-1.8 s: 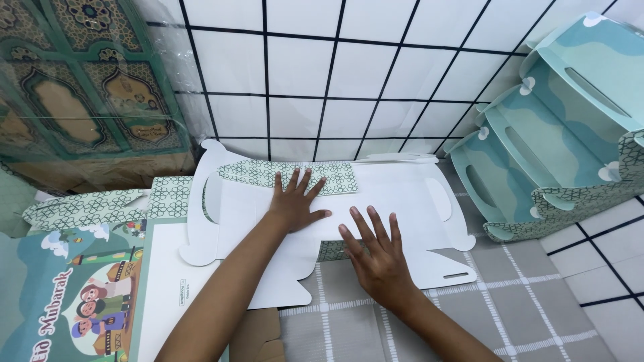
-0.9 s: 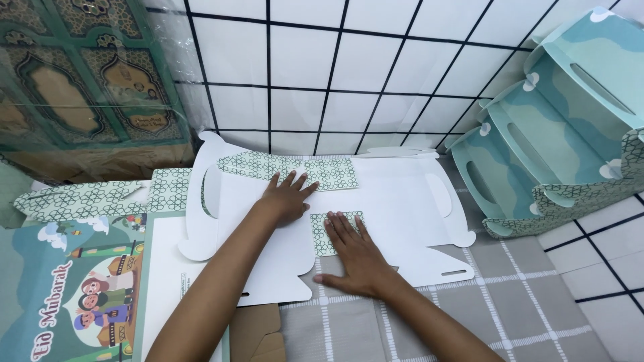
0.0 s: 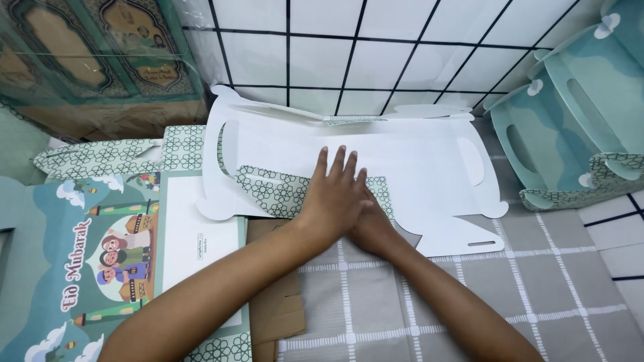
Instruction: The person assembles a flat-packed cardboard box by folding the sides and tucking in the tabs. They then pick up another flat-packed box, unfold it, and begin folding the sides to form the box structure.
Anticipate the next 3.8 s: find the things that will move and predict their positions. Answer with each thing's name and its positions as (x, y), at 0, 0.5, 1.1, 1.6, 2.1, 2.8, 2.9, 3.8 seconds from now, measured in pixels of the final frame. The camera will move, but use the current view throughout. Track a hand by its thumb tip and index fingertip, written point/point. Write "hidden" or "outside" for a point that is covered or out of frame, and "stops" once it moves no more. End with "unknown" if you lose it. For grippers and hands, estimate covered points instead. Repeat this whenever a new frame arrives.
left hand: (372, 203)/(362, 174) (337, 177)/(332, 159) (346, 192)/(334, 161) unknown
right hand: (335, 216)/(332, 196) (317, 219)/(337, 184) (350, 229)/(363, 192) (388, 300)/(391, 255) (396, 230)/(402, 195) (386, 188)/(390, 166) (386, 188)/(391, 166) (457, 160)/(473, 155)

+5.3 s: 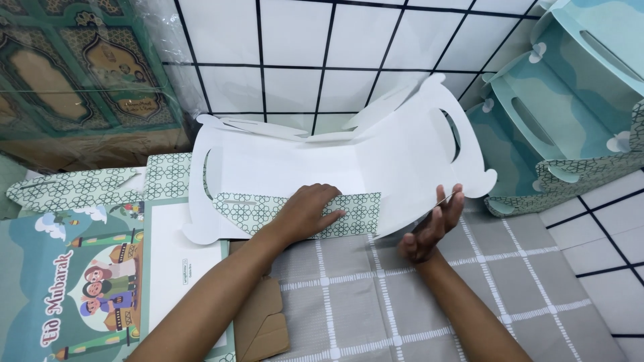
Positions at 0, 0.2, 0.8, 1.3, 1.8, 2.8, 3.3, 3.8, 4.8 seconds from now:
teal patterned cardboard gift box with white interior: (334, 181) (334, 182) (333, 182) (333, 182) (328, 175) (327, 173) (326, 170) (325, 170) (326, 159)
left hand: (341, 211)/(339, 195) (341, 213)/(345, 198) (340, 220)/(345, 214) (342, 218)/(344, 216) (344, 222)/(347, 215) (261, 217)/(264, 205) (259, 207)/(266, 199) (296, 185)/(299, 177) (416, 208)/(435, 162)
right hand: (407, 235)/(435, 205) (386, 236)/(410, 215) (390, 206)/(430, 192) (375, 213)/(397, 202) (367, 218)/(358, 209) (343, 209)/(364, 178) (345, 208)/(364, 175) (347, 211)/(364, 176) (346, 211)/(374, 157)

